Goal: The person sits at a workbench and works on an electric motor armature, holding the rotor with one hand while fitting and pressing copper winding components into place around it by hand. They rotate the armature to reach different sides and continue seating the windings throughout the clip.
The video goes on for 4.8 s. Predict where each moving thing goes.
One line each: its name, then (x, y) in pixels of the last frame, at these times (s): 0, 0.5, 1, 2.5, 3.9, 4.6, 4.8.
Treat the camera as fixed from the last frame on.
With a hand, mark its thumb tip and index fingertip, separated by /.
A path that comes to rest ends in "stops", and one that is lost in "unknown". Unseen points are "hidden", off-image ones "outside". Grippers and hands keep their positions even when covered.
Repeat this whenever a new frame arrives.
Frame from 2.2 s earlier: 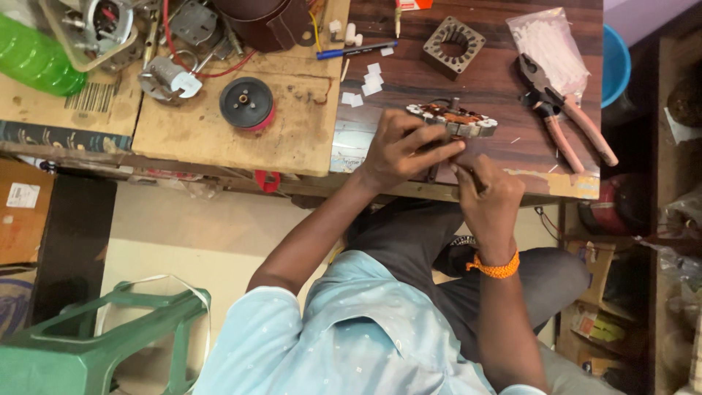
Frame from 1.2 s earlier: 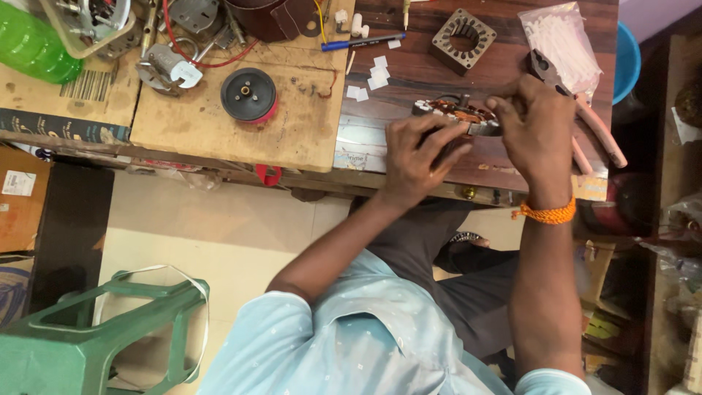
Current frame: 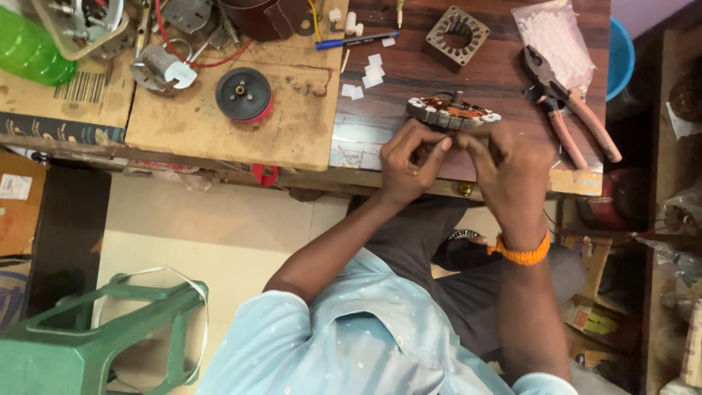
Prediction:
copper-wound motor armature with shaft: (453, 114) (448, 112) (461, 115) (450, 113) (469, 110) stops
left hand: (446, 140)/(441, 139) (448, 134)/(441, 140) (465, 138)/(478, 105) (446, 135)/(437, 139) (465, 137)/(476, 107) stops
right hand: (465, 135)/(477, 134) (475, 95)/(479, 96) (507, 123)/(512, 131) (480, 89)/(490, 94) (519, 153)/(516, 142) (509, 156)/(505, 145) (474, 176)/(468, 164)

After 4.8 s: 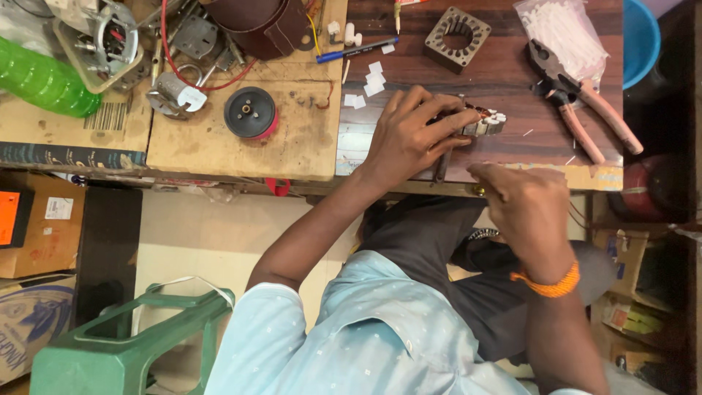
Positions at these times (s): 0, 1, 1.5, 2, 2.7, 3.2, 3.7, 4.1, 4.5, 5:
copper-wound motor armature with shaft: (463, 120) (451, 118) (464, 119) (468, 127) (467, 90) (458, 74) (458, 74) (458, 74) (450, 73) (451, 76)
left hand: (464, 144)/(476, 114) (448, 137)/(437, 140) (466, 145)/(477, 115) (446, 138)/(469, 110) (451, 108)/(476, 75) (379, 128)/(403, 122) (432, 126)/(452, 106) (453, 114)/(445, 108) (453, 106)/(448, 108) (455, 101)/(449, 107)
right hand: (480, 181)/(474, 169) (485, 89)/(488, 87) (501, 155)/(499, 147) (470, 154)/(467, 148) (470, 147)/(461, 136) (430, 163)/(428, 138) (467, 152)/(465, 148) (487, 98)/(487, 106) (479, 45)/(481, 51) (465, 31)/(474, 33)

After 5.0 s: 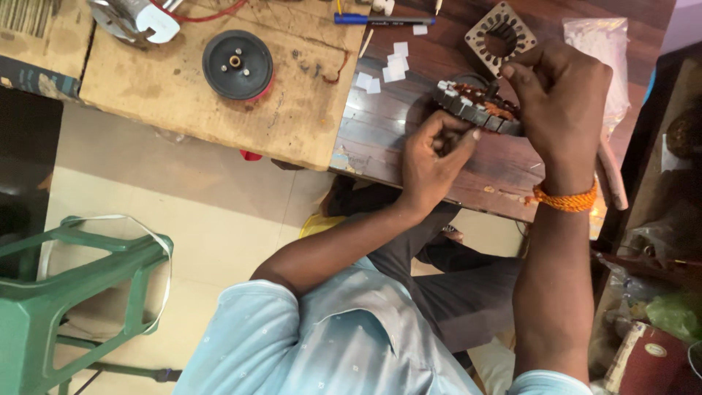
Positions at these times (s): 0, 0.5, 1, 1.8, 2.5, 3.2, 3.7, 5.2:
copper-wound motor armature with shaft: (483, 110) (486, 112) (481, 110) (497, 123) (488, 125) (488, 120) (490, 125) (488, 138)
left hand: (476, 134)/(468, 138) (504, 86)/(505, 81) (462, 98)/(473, 85) (468, 134)/(490, 107) (471, 141)/(489, 113) (456, 117)/(471, 106) (466, 159)/(494, 105) (469, 152)/(493, 131)
right hand: (511, 63)/(519, 68) (518, 73)/(522, 71) (439, 140)/(444, 140) (507, 159)/(512, 159) (517, 95)/(517, 101) (461, 151)/(475, 151) (465, 164)/(468, 162) (501, 182)/(503, 176)

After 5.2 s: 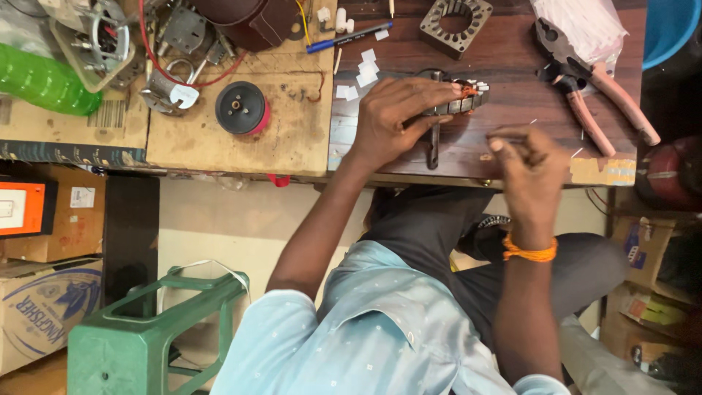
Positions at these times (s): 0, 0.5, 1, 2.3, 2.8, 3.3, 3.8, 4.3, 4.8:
left hand: (445, 119)/(455, 91) (442, 118)/(449, 92) (461, 75)/(462, 51) (440, 116)/(445, 85) (442, 114)/(444, 85) (444, 113)/(444, 87) (457, 78)/(457, 63) (439, 93)/(450, 79) (452, 118)/(446, 86)
right hand: (494, 141)/(495, 135) (489, 95)/(495, 97) (462, 43)/(477, 47) (497, 116)/(505, 118) (479, 70)/(487, 68) (490, 64)/(497, 66) (476, 41)/(484, 41) (441, 123)/(451, 116) (481, 143)/(482, 136)

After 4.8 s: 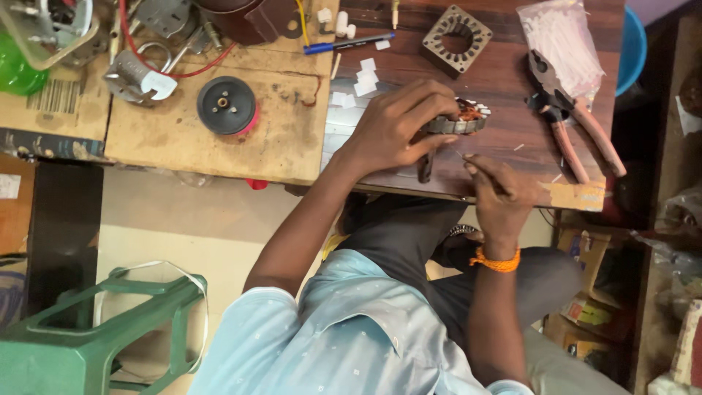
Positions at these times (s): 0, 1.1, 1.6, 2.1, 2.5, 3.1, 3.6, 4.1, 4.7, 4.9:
copper-wound motor armature with shaft: (448, 118) (426, 116) (365, 105) (427, 117) (445, 114) stops
left hand: (454, 143)/(452, 111) (432, 115)/(436, 103) (344, 97)/(355, 96) (408, 142)/(417, 112) (431, 132)/(441, 105) (444, 116)/(440, 82) (427, 104)/(433, 94) (436, 125)/(437, 101) stops
right hand: (472, 165)/(474, 159) (452, 125)/(457, 112) (372, 157)/(372, 139) (435, 173)/(425, 160) (479, 145)/(484, 150) (460, 76)/(466, 72) (438, 128)/(448, 122) (420, 154)/(421, 152) (470, 125)/(481, 129) (468, 109)/(477, 108)

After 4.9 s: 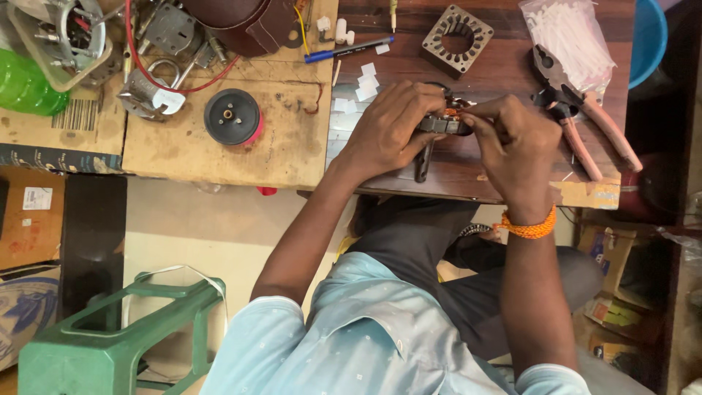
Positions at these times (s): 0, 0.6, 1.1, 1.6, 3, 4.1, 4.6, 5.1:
copper-wound motor armature with shaft: (443, 120) (444, 119) (435, 119) (438, 118) hidden (466, 123) stops
left hand: (437, 136)/(438, 104) (453, 133)/(440, 96) (431, 115)/(439, 102) (421, 118)/(428, 107) (103, 262)/(53, 288) unknown
right hand: (469, 115)/(479, 114) (466, 92)/(474, 90) (441, 127)/(453, 122) (419, 138)/(430, 136) (457, 109)/(460, 109) (431, 164)/(426, 141) (431, 153)/(422, 133) (452, 156)/(444, 140)

